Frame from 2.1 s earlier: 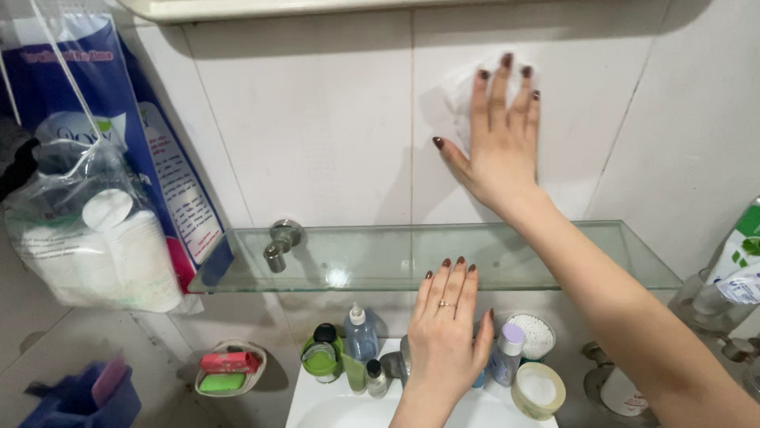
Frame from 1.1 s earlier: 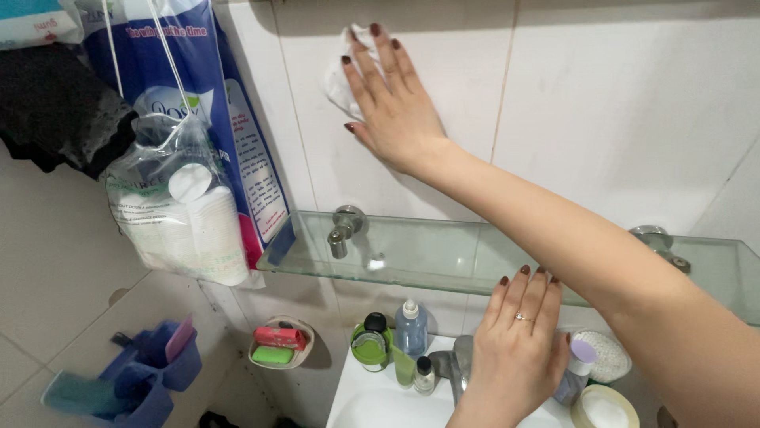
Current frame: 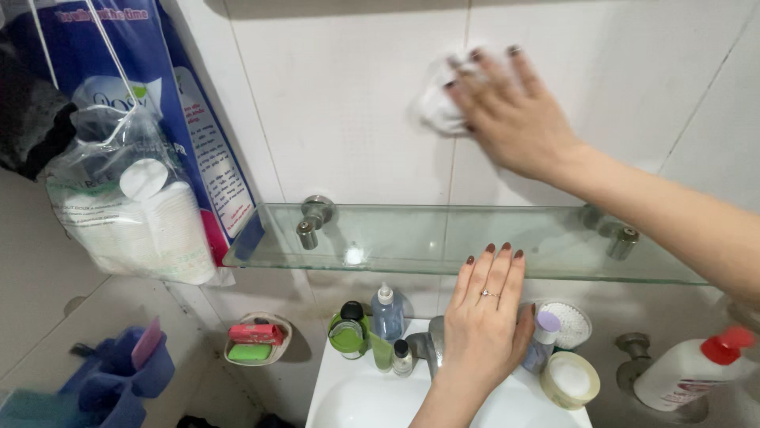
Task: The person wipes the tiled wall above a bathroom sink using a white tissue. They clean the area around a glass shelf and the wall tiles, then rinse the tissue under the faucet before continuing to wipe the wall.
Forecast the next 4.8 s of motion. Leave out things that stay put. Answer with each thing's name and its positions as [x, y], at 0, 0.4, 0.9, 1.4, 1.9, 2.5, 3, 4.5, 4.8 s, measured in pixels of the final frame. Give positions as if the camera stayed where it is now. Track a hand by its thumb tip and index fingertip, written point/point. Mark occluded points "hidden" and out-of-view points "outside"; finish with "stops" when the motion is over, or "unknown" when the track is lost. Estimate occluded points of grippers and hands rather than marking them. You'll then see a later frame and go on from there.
white tissue: [446, 97] [399, 162] [262, 157] [551, 79] [666, 190] [598, 289] [504, 393] [452, 427] [453, 422]
left hand: [528, 307]/[518, 254] [529, 303]/[519, 252] [525, 298]/[514, 270] [528, 299]/[518, 247] [531, 298]/[522, 247] [525, 335]/[505, 278] [475, 403]/[460, 373] [438, 388]/[451, 391] [441, 390]/[453, 389]
right hand: [469, 130]/[447, 93] [429, 185]/[389, 175] [285, 168]/[251, 153] [552, 116]/[573, 62] [670, 217]/[679, 204] [623, 304]/[617, 274] [517, 397]/[508, 377] [453, 358]/[451, 386] [452, 349]/[453, 377]

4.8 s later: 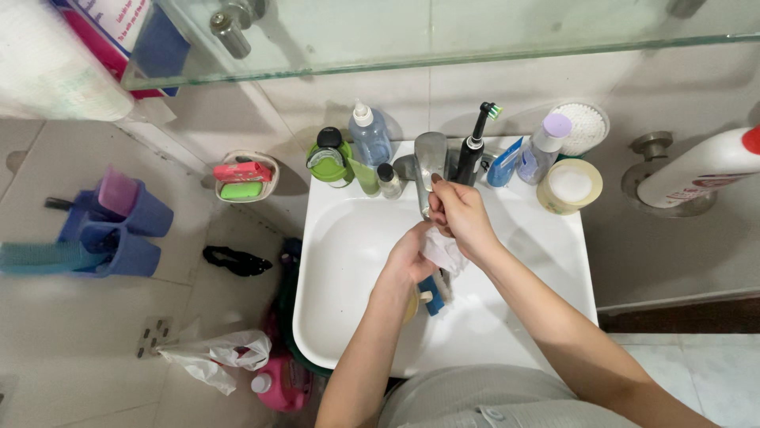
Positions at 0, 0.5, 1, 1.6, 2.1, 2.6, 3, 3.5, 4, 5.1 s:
left hand: [431, 222]/[443, 220] [435, 215]/[443, 215] [431, 214]/[441, 217] [438, 218]/[437, 217] [430, 219]/[435, 224] [440, 220]/[442, 216] [437, 227]/[441, 226] [460, 229]/[456, 238] [478, 239]/[483, 254] [476, 251]/[472, 254]
right hand: [436, 181]/[437, 209] [436, 175]/[438, 207] [437, 181]/[436, 210] [433, 184]/[432, 215] [433, 182]/[431, 211] [434, 186]/[433, 217] [442, 201]/[437, 229] [466, 235]/[448, 239] [490, 235]/[484, 248] [478, 243]/[473, 258]

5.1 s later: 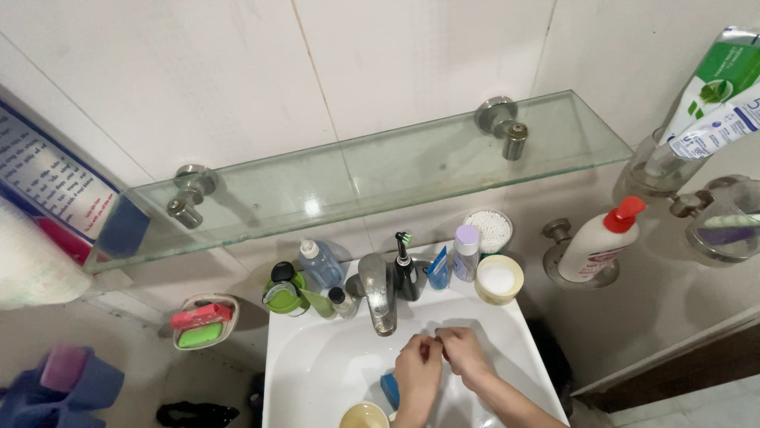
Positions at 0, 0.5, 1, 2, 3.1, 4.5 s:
white tissue: hidden [438, 353] [443, 356] [445, 355] [445, 337] [424, 320]
left hand: [435, 341]/[434, 345] [442, 353]/[433, 345] [447, 363]/[436, 354] [440, 357]/[437, 347] [439, 343]/[438, 337] [396, 313]/[388, 290]
right hand: [440, 332]/[439, 347] [440, 339]/[430, 344] [446, 324]/[450, 347] [445, 336]/[446, 355] [447, 325]/[440, 332] [461, 310]/[437, 281]

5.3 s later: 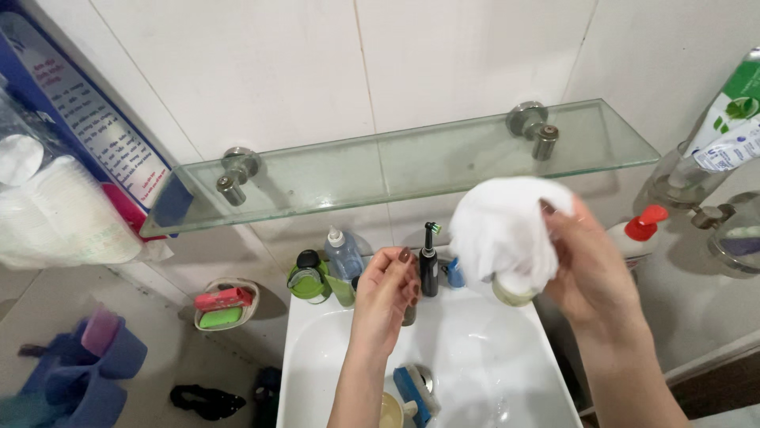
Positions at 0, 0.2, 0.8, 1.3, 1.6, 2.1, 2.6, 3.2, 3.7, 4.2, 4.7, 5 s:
white tissue: [505, 232] [606, 116] [570, 61] [534, 79] [529, 69] [562, 55] [519, 85] [497, 74] [421, 108] [433, 100] [363, 114] [331, 110]
left hand: [403, 255]/[406, 259] [398, 237]/[405, 247] [387, 199]/[400, 217] [389, 200]/[404, 215] [387, 200]/[404, 215] [387, 202]/[404, 217] [389, 204]/[405, 218] [392, 201]/[406, 214] [393, 204]/[408, 213] [395, 201]/[406, 213] stops
right hand: [546, 214]/[535, 195] [627, 110]/[653, 105] [566, 63]/[585, 45] [551, 75]/[570, 50] [538, 71]/[560, 47] [564, 52]/[583, 33] [534, 75]/[545, 50] [496, 88]/[494, 64] [437, 122]/[431, 99] [444, 106]/[430, 101] [386, 116]/[368, 112] [352, 122]/[340, 107]

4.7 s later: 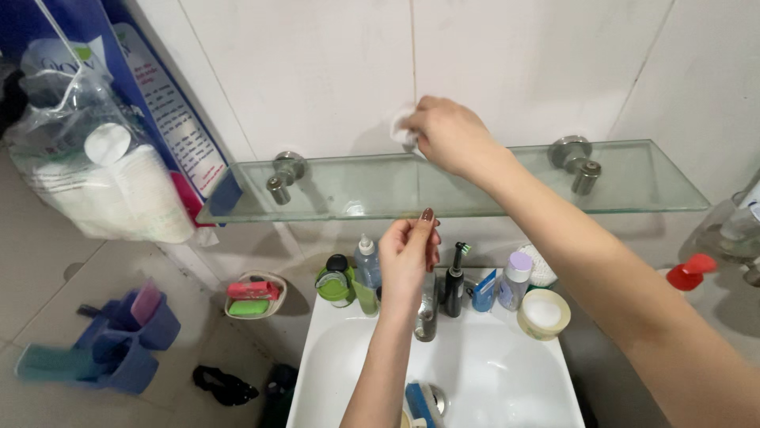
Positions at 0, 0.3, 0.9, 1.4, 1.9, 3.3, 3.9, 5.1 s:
white tissue: [405, 128] [376, 122] [339, 126] [238, 138] [225, 140] [186, 125] [169, 101] [217, 85]
left hand: [427, 213]/[434, 227] [425, 210]/[432, 225] [377, 211]/[391, 232] [323, 214]/[328, 229] [322, 218]/[327, 229] stops
right hand: [427, 133]/[410, 127] [394, 135]/[384, 120] [355, 131]/[339, 127] [261, 147]/[250, 137] [240, 148]/[237, 145] [202, 135]/[193, 126] [191, 119]/[162, 109] [233, 110]/[194, 86]

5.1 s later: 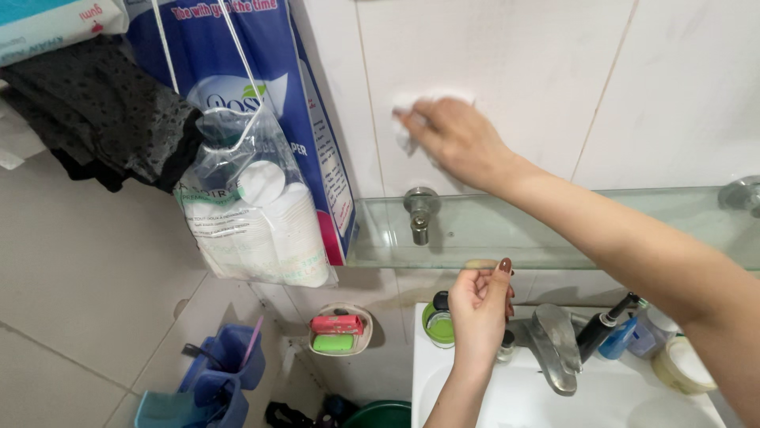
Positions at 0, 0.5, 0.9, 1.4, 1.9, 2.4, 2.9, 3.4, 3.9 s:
white tissue: [416, 121] [432, 133] [457, 113] [465, 136] [498, 126] [507, 114] [514, 126] stops
right hand: [423, 146]/[395, 122] [440, 139]/[418, 119] [456, 135]/[436, 109] [482, 142]/[456, 122] [515, 135]/[490, 117] [516, 132]/[495, 108] [527, 143]/[503, 115] [526, 143]/[502, 114] [521, 138]/[495, 112]

